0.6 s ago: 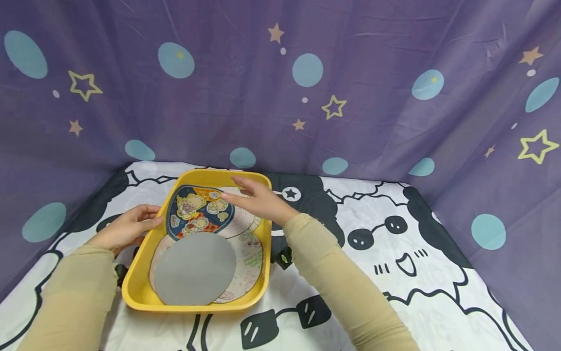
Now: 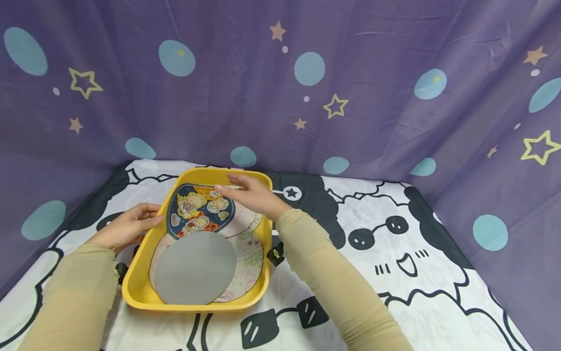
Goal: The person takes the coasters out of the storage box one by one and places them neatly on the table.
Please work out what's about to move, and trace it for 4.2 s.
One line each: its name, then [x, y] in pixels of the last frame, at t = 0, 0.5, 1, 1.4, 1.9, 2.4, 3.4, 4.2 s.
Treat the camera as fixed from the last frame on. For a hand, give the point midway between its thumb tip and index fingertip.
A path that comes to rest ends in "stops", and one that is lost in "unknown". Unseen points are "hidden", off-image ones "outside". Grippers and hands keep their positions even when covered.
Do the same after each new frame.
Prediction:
right hand: [216, 180] [213, 185] [206, 193] [200, 204] [200, 216] [201, 223] [206, 233] [210, 247]

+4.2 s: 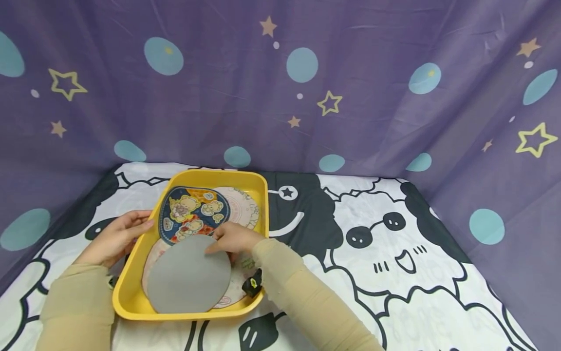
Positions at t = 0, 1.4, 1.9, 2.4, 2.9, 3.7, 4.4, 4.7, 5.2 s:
plain gray round coaster: [189, 274] [186, 253] [186, 235] [202, 220] [220, 209] [254, 199] [273, 194] [282, 190] [291, 188]
right hand: [205, 252] [197, 232] [203, 217] [221, 206] [242, 203] [276, 200] [293, 198] [301, 195] [308, 194]

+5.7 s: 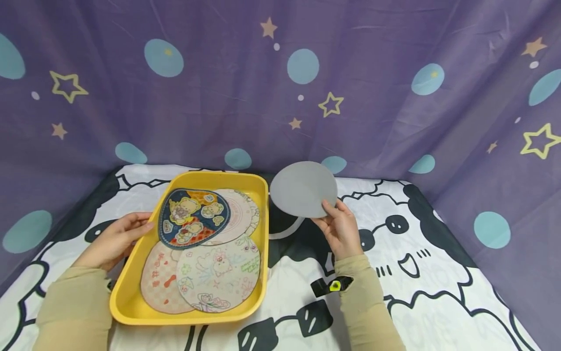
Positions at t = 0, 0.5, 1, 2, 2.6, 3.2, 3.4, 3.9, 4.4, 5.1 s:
plain gray round coaster: [303, 189] [304, 192] [303, 196] [301, 199] [301, 200] [303, 201] [302, 203] [299, 213] [299, 219] [298, 221]
right hand: [317, 197] [317, 199] [316, 201] [314, 205] [313, 206] [314, 207] [312, 208] [310, 213] [305, 217] [297, 201]

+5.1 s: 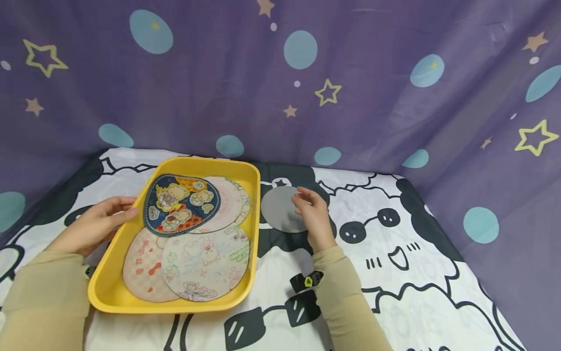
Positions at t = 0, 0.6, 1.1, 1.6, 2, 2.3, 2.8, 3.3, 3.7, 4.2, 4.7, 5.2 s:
right hand: [289, 191] [224, 169] [213, 184] [213, 191] [203, 198] [201, 200] [200, 202] [199, 202] [199, 196] [201, 194] stops

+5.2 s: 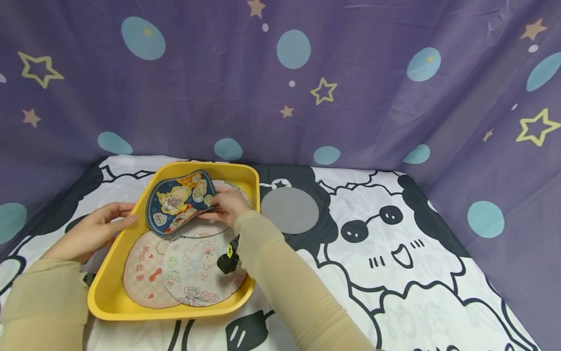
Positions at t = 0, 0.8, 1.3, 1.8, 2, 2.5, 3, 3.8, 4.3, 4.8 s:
dark blue cartoon coaster: [181, 203] [183, 196] [185, 192] [188, 186] [188, 182] [189, 180] [196, 179] [233, 178] [250, 181] [272, 182]
right hand: [202, 195] [206, 192] [210, 189] [213, 186] [214, 184] [217, 184] [228, 185] [262, 189] [280, 194] [300, 196]

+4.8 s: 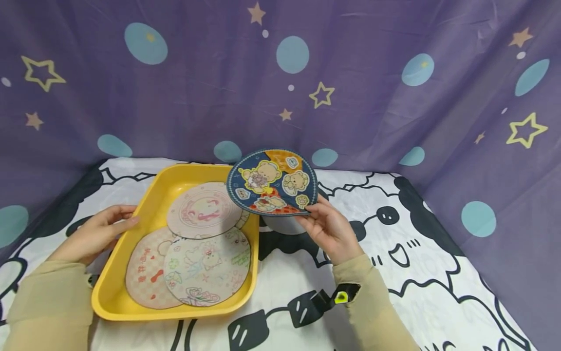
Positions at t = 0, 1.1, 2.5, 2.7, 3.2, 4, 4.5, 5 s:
dark blue cartoon coaster: [273, 183] [314, 177] [348, 178] [350, 179] [353, 181] [353, 188] [353, 191] [351, 194]
right hand: [300, 197] [336, 194] [366, 197] [367, 198] [371, 201] [369, 205] [368, 207] [366, 209]

